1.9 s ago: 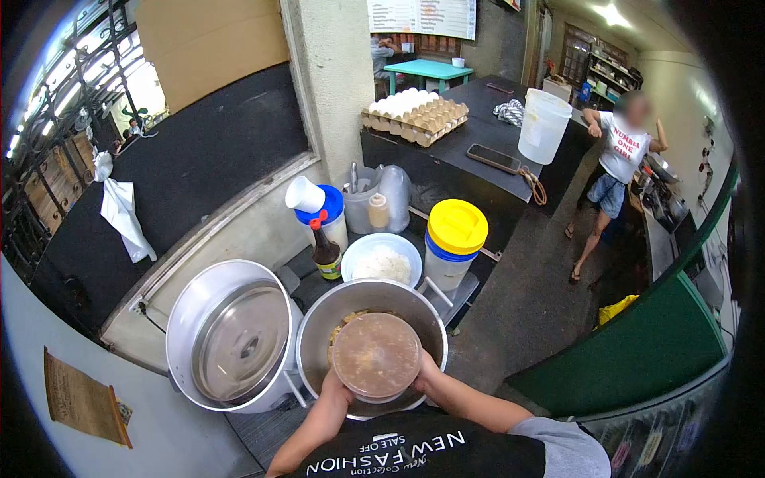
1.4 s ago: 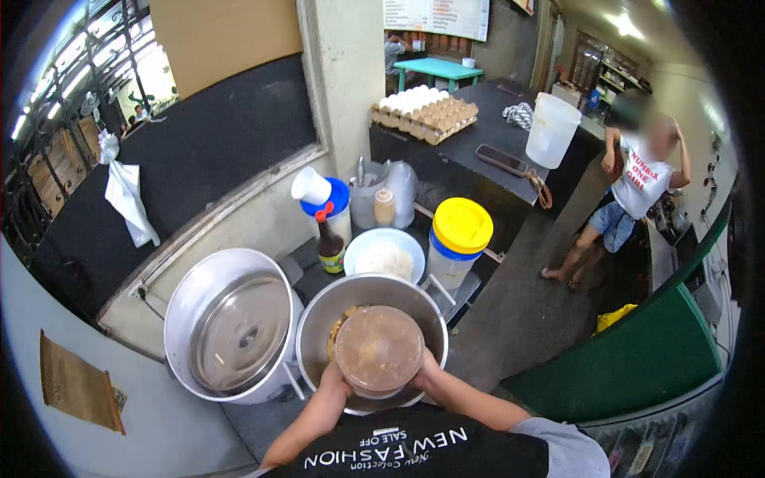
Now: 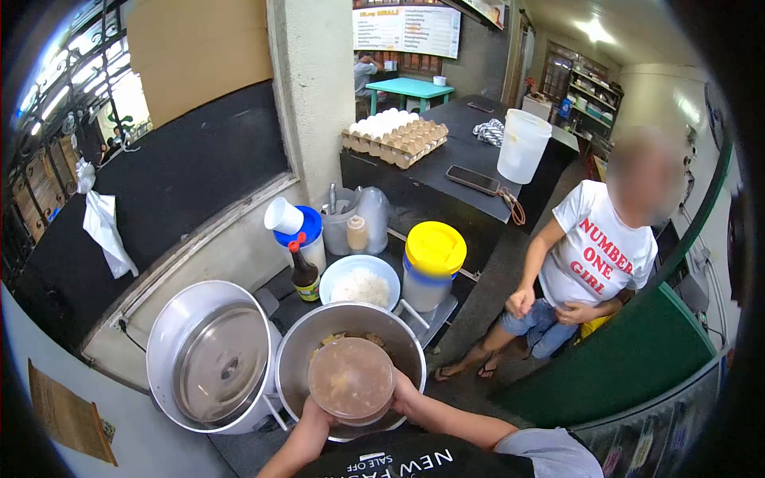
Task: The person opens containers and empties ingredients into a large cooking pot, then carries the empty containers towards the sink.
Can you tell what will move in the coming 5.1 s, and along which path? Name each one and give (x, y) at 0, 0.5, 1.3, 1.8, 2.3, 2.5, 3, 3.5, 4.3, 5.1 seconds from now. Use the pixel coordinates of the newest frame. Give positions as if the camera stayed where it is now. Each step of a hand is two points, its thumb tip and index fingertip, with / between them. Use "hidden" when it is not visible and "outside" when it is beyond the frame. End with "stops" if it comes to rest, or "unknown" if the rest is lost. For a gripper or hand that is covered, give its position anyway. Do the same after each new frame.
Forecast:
clear plastic mayonnaise tub with purple and yellow label: (351, 381) (364, 391) (364, 371) (374, 378) (377, 375) (376, 372) (360, 353) (344, 357) (368, 368) (362, 378)
right hand: (381, 367)/(366, 371) (391, 361)/(371, 364) (389, 363)/(369, 364) (391, 351)/(376, 353) (394, 341)/(368, 347) (394, 320)/(355, 337) (450, 422)/(349, 425) (466, 402)/(361, 386) (366, 337)/(328, 349) (343, 305)/(292, 333)

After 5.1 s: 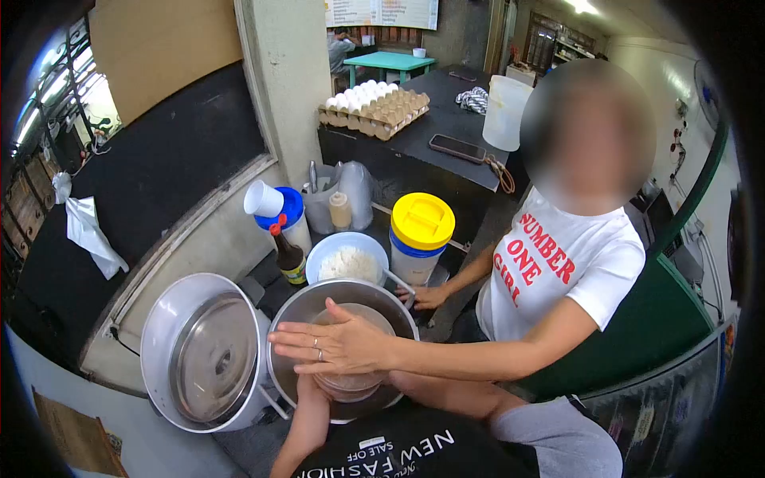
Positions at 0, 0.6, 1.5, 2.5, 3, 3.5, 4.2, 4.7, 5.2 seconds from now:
clear plastic mayonnaise tub with purple and yellow label: (353, 364) (346, 368) (358, 369) (356, 335) (342, 340) (373, 348) (374, 357) (360, 360) (358, 367)
left hand: (307, 346)/(323, 337) (308, 355)/(322, 346) (304, 353)/(319, 343) (296, 342)/(309, 331) (299, 334)/(314, 322) (305, 340)/(326, 332) (311, 344)/(332, 335) (301, 349)/(322, 336) (300, 364)/(315, 349)
right hand: (324, 292)/(274, 327) (313, 296)/(273, 305) unknown

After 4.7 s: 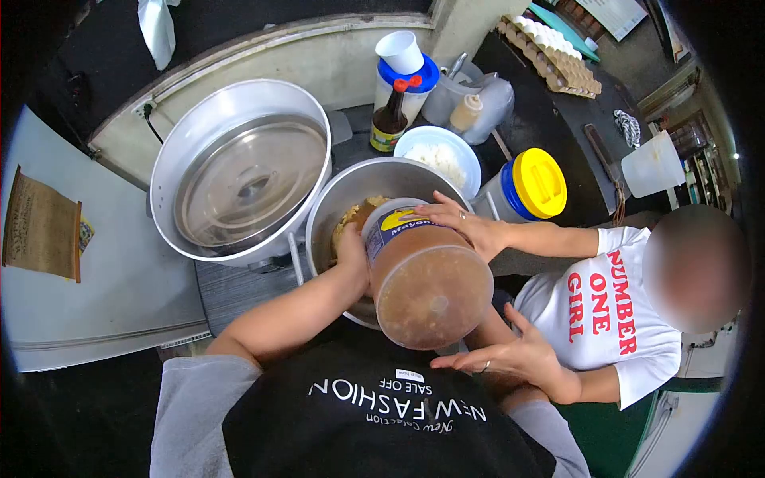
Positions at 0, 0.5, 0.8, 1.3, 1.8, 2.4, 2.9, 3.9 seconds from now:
clear plastic mayonnaise tub with purple and yellow label: (426, 275) (413, 279) (422, 272) (426, 278) (428, 289) (432, 281) (428, 282) (434, 309)
left hand: (360, 221)/(391, 220) (346, 235)/(371, 228) (349, 233)/(376, 227) (352, 230)/(382, 224) (358, 238)/(388, 240) (351, 226)/(381, 223) (357, 232)/(390, 237) (354, 247)/(381, 249)
right hand: (510, 305)/(443, 361) (465, 260)/(417, 276) (448, 219)/(418, 217) (464, 242)/(437, 237) (456, 239)/(437, 244) (455, 233)/(443, 235) (447, 232)/(421, 243) (479, 244)/(444, 243)

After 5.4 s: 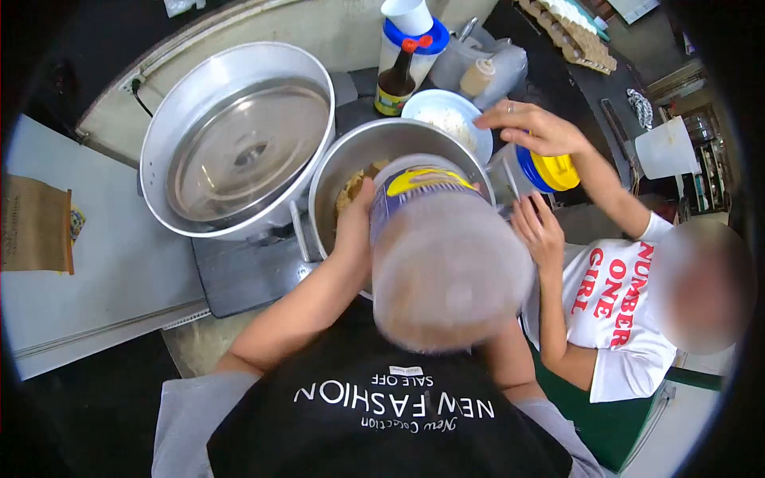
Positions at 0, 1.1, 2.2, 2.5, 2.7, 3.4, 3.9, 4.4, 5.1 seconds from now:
clear plastic mayonnaise tub with purple and yellow label: (447, 251) (485, 216) (507, 209) (504, 199) (505, 201) (491, 185) (491, 208) (475, 186) (474, 188)
left hand: (370, 184)/(402, 185) (395, 150)/(422, 154) (451, 163)/(393, 154) (447, 172)/(387, 153) (411, 170)/(383, 160) (373, 197)/(382, 208) (378, 247)/(386, 238) (371, 252)/(383, 246) (362, 252)/(374, 242)
right hand: (481, 193)/(446, 193) (552, 200)/(529, 177) (538, 193)/(514, 173) (538, 190)/(513, 168) (541, 193)/(515, 167) (510, 194)/(490, 174) (516, 202)/(498, 182) (490, 205)/(476, 188) (550, 221)/(570, 202)

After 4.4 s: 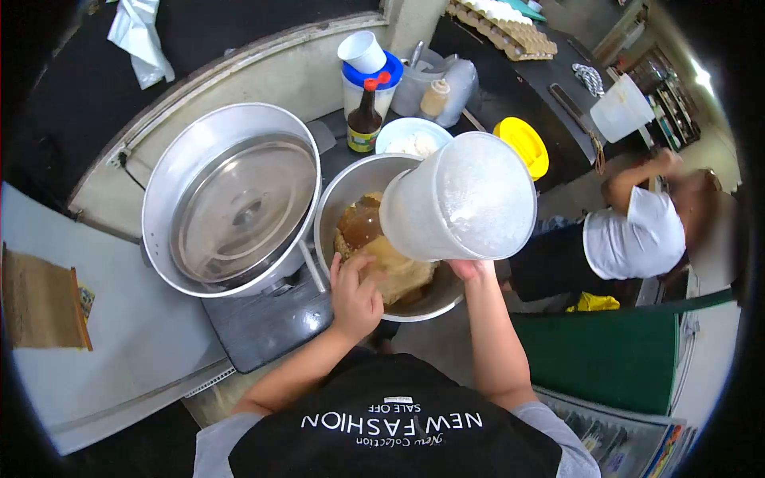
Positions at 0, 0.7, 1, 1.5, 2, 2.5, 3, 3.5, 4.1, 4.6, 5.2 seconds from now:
clear plastic mayonnaise tub with purple and yellow label: (458, 201) (454, 197) (529, 233) (625, 279) (615, 292) (602, 297) (591, 303) (595, 302) (682, 226) (702, 111) (672, 95)
stacked yellow and blue lids: (524, 147) (524, 147) (524, 147) (524, 147) (524, 147) (523, 152) (509, 145) (551, 137) (598, 104) (513, 51) (541, 33)
left hand: (372, 286)/(383, 278) (364, 288)/(373, 276) (364, 286)/(373, 274) (362, 296)/(366, 283) (418, 290)/(421, 275) (531, 183)/(541, 172) (516, 175)/(524, 162) (568, 182)/(575, 165) (630, 183)/(660, 171) (544, 103)/(572, 82) (560, 66)/(586, 54)
right hand: (476, 214)/(459, 203) (533, 204)/(547, 181) (539, 286)/(569, 250) (615, 334)/(625, 326) (608, 328)/(619, 314) (601, 317)/(613, 302) (589, 319)/(600, 304) (590, 317)/(601, 303) (686, 235)/(699, 228) unknown

